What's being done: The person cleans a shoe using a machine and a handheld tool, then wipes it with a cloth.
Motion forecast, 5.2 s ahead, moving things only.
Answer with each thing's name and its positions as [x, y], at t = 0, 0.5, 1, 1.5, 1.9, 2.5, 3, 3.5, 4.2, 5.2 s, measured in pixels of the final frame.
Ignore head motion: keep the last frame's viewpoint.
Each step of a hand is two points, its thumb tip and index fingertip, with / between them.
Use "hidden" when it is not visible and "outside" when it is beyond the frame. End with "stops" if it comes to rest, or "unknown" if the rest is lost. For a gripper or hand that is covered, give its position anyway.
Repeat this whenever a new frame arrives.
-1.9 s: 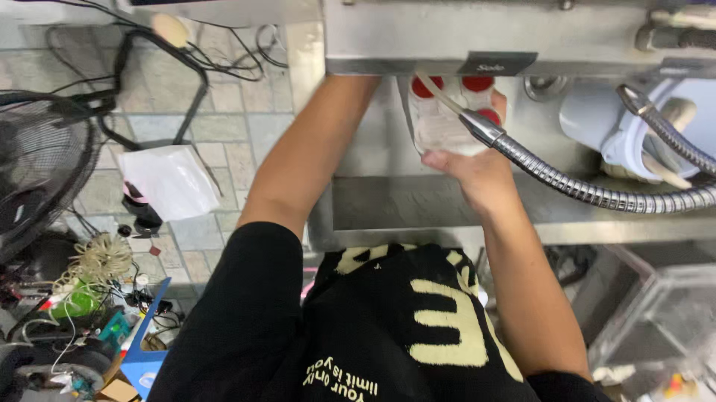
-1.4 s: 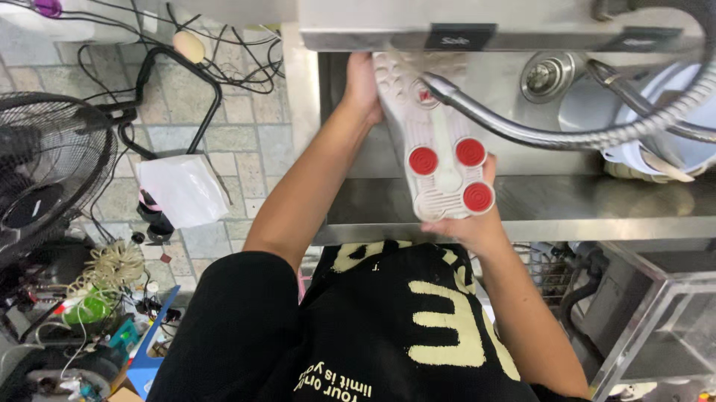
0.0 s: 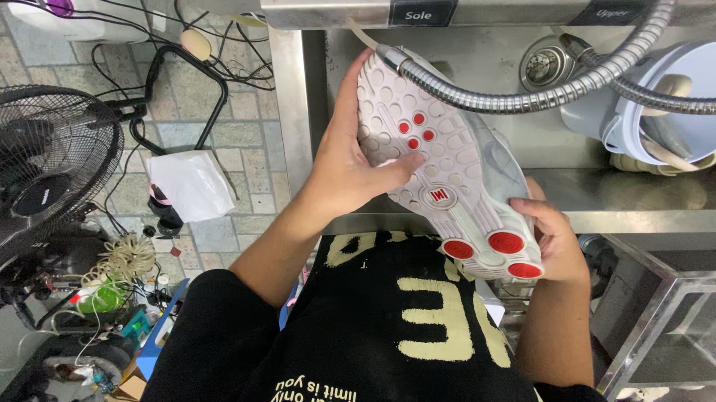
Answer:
white sneaker with red sole dots: [445, 170] [451, 169] [445, 166] [423, 171] [381, 117] [340, 79] [346, 81] [345, 75] [345, 74] [336, 80]
left hand: [419, 161]/[376, 57] [405, 154]/[368, 49] [397, 152]/[360, 52] [362, 140]/[328, 69] [312, 114]/[293, 80] [253, 43]/[248, 34] [248, 33]/[249, 20] [243, 33]/[249, 19] [241, 29]/[248, 15] [236, 35]/[245, 25]
right hand: [501, 267]/[514, 204] [481, 269]/[498, 214] [488, 273]/[500, 211] [510, 243]/[503, 174] [478, 107]/[450, 94] [443, 29]/[418, 29] [438, 31]/[417, 32] [448, 30]/[425, 27] [449, 25]/[425, 23] [449, 36]/[422, 33]

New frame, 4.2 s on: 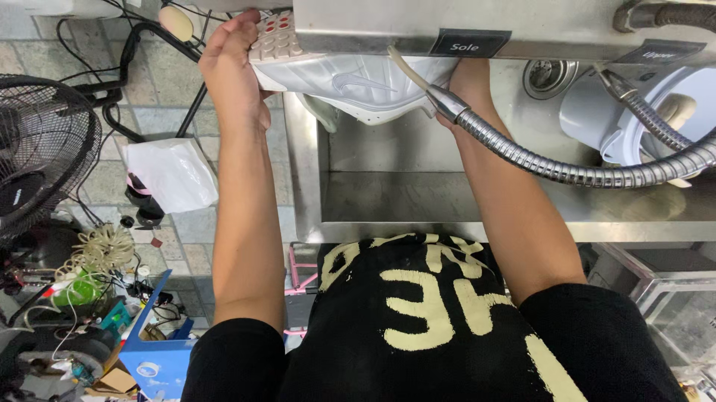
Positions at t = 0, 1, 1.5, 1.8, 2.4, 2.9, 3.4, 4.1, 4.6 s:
white sneaker with red sole dots: [356, 78] [347, 86] [373, 120] [384, 177] [387, 154] [377, 126] [363, 99] [369, 104] [374, 104]
left hand: [247, 28]/[254, 11] [240, 33]/[249, 22] [254, 107]/[252, 92] [252, 151]/[239, 115] [262, 138]/[249, 100] [334, 154]/[307, 114] [338, 110]/[288, 116] [337, 127]/[285, 115] [346, 126]/[293, 98]
right hand: [465, 31]/[439, 26] [470, 47]/[441, 41] [501, 110]/[477, 73] [534, 178]/[482, 124] [538, 138]/[489, 103] [477, 82]/[449, 61] [457, 56]/[445, 44] [456, 73]/[445, 36] [462, 77]/[443, 40]

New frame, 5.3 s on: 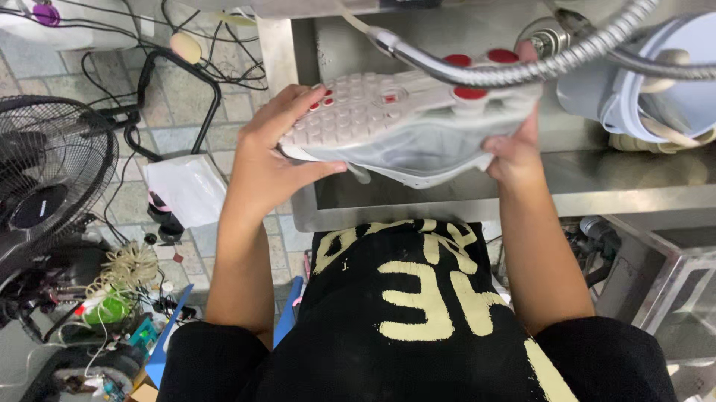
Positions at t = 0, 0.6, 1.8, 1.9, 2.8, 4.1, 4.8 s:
white sneaker with red sole dots: [408, 121] [522, 207] [391, 121] [385, 112] [391, 103] [414, 112] [479, 133]
left hand: [345, 166]/[319, 89] [502, 280]/[571, 185] [375, 95]/[401, 44] [376, 68]/[386, 33] [396, 34]/[388, 24] [394, 58]/[395, 31] [503, 91]/[490, 57]
right hand: [486, 142]/[515, 38] [586, 174]/[551, 161] [404, 138]/[402, 80] [389, 114]/[395, 72] [396, 78]/[404, 64] [415, 84]/[423, 67] [505, 106]/[507, 86]

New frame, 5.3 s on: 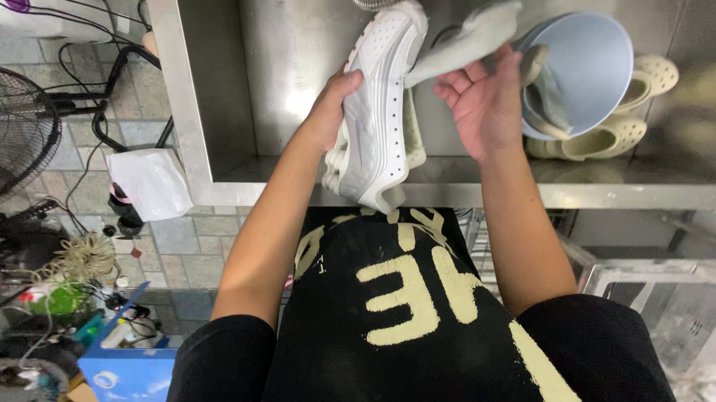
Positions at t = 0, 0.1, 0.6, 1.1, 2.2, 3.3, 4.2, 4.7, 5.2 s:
white sneaker with red sole dots: [378, 106] [378, 106] [387, 107] [360, 100] [341, 40] [356, 42] [348, 38] [357, 36] [359, 49]
left hand: [356, 73]/[386, 75] [353, 69]/[381, 66] [357, 39]/[372, 41] [340, 25]/[368, 36] [301, 7]/[330, 12] [308, 45]/[321, 9] [307, 41]/[318, 6] [314, 52]/outside [314, 85]/[334, 53]
right hand: [502, 60]/[489, 30] [501, 60]/[497, 27] [438, 136]/[451, 96] [418, 119]/[419, 82] [370, 16]/[358, 10] [386, 30]/[374, 10] [373, 16]/[366, 12] outside [373, 8]/outside

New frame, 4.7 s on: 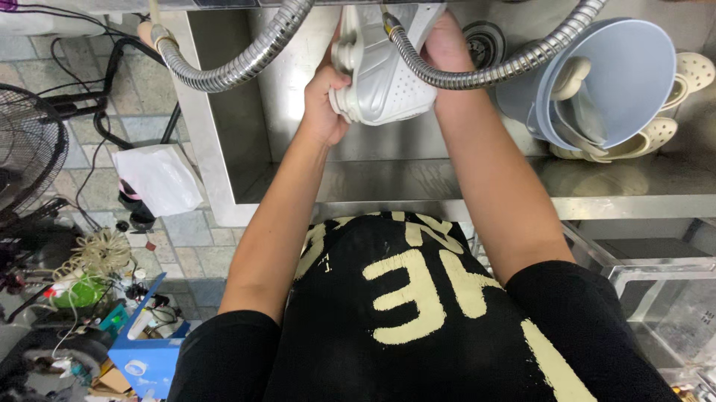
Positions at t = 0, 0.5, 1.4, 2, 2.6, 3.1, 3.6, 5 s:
white sneaker with red sole dots: [386, 58] [387, 71] [373, 77] [367, 70] [370, 68] [371, 71] [372, 80] [381, 71]
left hand: [342, 81]/[349, 17] [340, 109]/[358, 71] [341, 127]/[361, 90] [339, 126]/[346, 66] [358, 115]/[367, 59] [360, 116]/[363, 60] [353, 132]/[367, 90] [300, 22]/[317, 15]
right hand: outside/[391, 3] [404, 30]/[409, 0] [391, 81]/[414, 38] [406, 73]/[432, 50] [394, 30]/[399, 21] [396, 24]/[397, 13] [393, 104]/[383, 70] [425, 64]/[398, 58]

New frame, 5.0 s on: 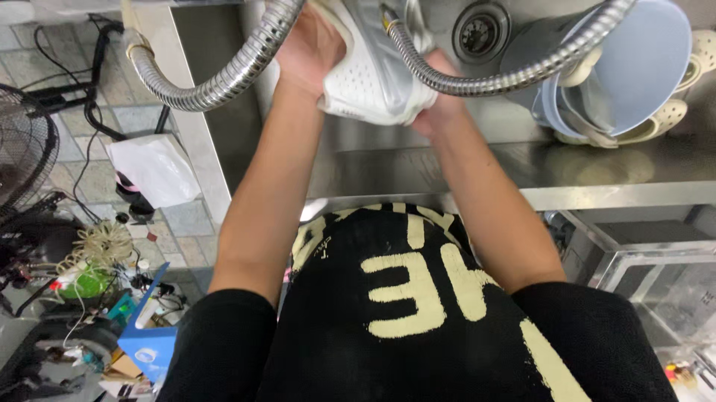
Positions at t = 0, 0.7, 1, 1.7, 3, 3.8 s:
white sneaker with red sole dots: [378, 56] [376, 82] [396, 126] [585, 183] [620, 212] [512, 394]
left hand: [288, 2]/outside [268, 53]/[338, 17] [369, 140]/[382, 115] [558, 226]/[585, 153] [437, 263]/[469, 210] [436, 319]/[460, 298]
right hand: [425, 48]/[396, 40] [432, 117]/[410, 69] [428, 201]/[442, 108] [534, 221]/[536, 166] [609, 252]/[640, 180] [502, 386]/[516, 396]

